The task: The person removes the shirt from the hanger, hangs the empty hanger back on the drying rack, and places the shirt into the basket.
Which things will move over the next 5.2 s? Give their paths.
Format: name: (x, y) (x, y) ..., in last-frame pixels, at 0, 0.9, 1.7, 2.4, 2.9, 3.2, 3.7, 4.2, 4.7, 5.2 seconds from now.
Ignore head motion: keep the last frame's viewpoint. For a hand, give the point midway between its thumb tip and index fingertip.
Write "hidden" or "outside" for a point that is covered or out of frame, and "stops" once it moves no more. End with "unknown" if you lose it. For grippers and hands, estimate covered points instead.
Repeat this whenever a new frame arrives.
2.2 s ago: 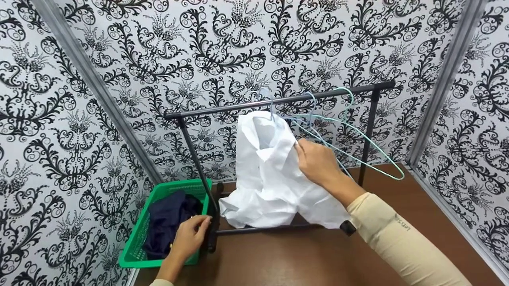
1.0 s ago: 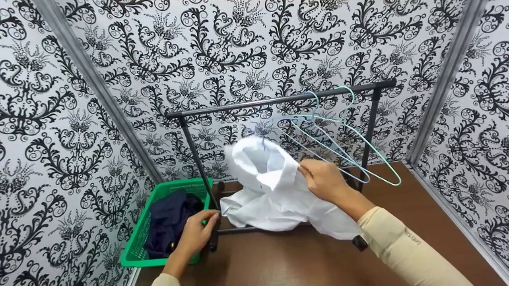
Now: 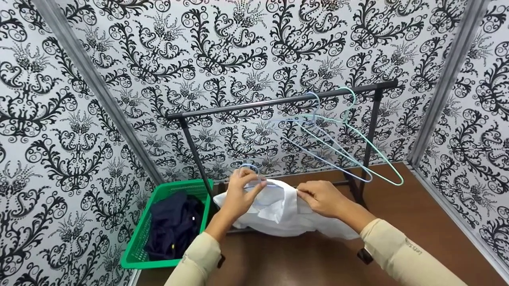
light blue wire hanger: (263, 191) (261, 191) (264, 193) (257, 191) (249, 187) (247, 187) (245, 184) stops
left hand: (267, 185) (261, 185) (264, 188) (256, 186) (247, 179) (244, 178) (241, 175) (236, 173) stops
right hand: (299, 197) (286, 192) (288, 197) (299, 196) (308, 196) (308, 196) (311, 191) (311, 190) (314, 183) (313, 177)

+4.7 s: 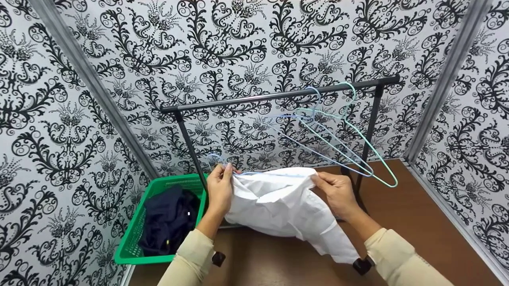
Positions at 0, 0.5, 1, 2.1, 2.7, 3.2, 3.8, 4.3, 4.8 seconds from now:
white shirt: (280, 205) (283, 205) (286, 206) (279, 208) (285, 217) (283, 219) (284, 227) stops
light blue wire hanger: (238, 179) (240, 179) (244, 180) (245, 181) (251, 188) (260, 193) (271, 200) (277, 199) (278, 198)
left hand: (233, 170) (233, 172) (241, 178) (239, 177) (249, 179) (260, 180) (274, 186) (279, 187) (278, 190)
right hand: (312, 179) (312, 173) (317, 167) (303, 182) (321, 186) (322, 180) (291, 195) stops

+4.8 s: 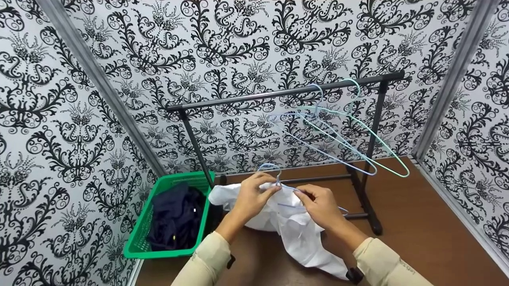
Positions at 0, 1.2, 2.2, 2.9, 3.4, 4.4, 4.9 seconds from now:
light blue wire hanger: (281, 195) (283, 199) (287, 202) (297, 202) (305, 200) (317, 196) (320, 185)
left hand: (281, 187) (280, 191) (277, 198) (266, 201) (260, 200) (254, 196) (251, 199)
right hand: (296, 195) (297, 197) (305, 201) (316, 198) (326, 196) (344, 192) (340, 185)

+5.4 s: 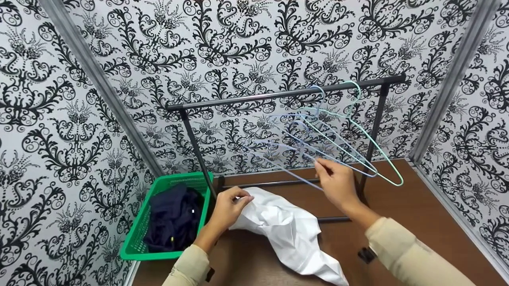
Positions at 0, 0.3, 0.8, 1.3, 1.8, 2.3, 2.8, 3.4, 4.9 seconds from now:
white shirt: (286, 228) (286, 228) (286, 228) (286, 228) (286, 228) (285, 228) (283, 229) (282, 231) (209, 189)
light blue wire hanger: (298, 162) (284, 140) (278, 134) (282, 137) (284, 139) stops
left hand: (253, 200) (254, 201) (253, 201) (253, 201) (253, 200) (261, 208) (278, 216) (274, 224) (185, 181)
right hand: (316, 164) (304, 140) (292, 130) (296, 136) (303, 137) (300, 149) (295, 189) (305, 195) (324, 198)

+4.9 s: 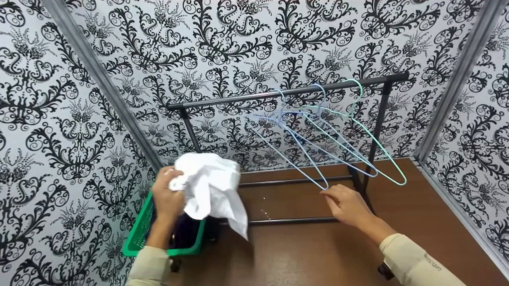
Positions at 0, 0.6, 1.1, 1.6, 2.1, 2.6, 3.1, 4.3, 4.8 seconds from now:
white shirt: (209, 188) (165, 186) (166, 196) (170, 205) (175, 208) (176, 208) (176, 211) (180, 213) (180, 214)
left hand: (185, 180) (129, 186) (158, 189) (188, 205) (189, 216) (187, 216) (176, 219) (178, 223) (180, 225)
right hand: (325, 197) (331, 198) (332, 199) (327, 198) (332, 201) (330, 204) (331, 206) (348, 207) (374, 188)

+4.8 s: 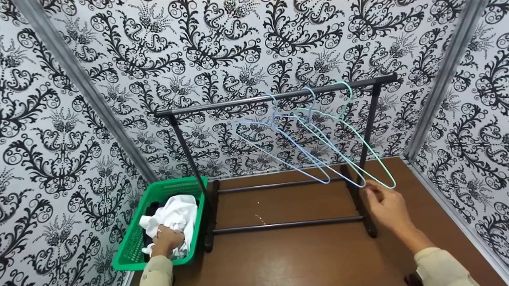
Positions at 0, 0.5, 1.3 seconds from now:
mint green wire hanger: (346, 141) (351, 143) (316, 153)
light blue wire hanger: (314, 143) (314, 143) (306, 152)
left hand: (172, 234) (172, 234) (170, 223)
right hand: (367, 189) (376, 178) (332, 187)

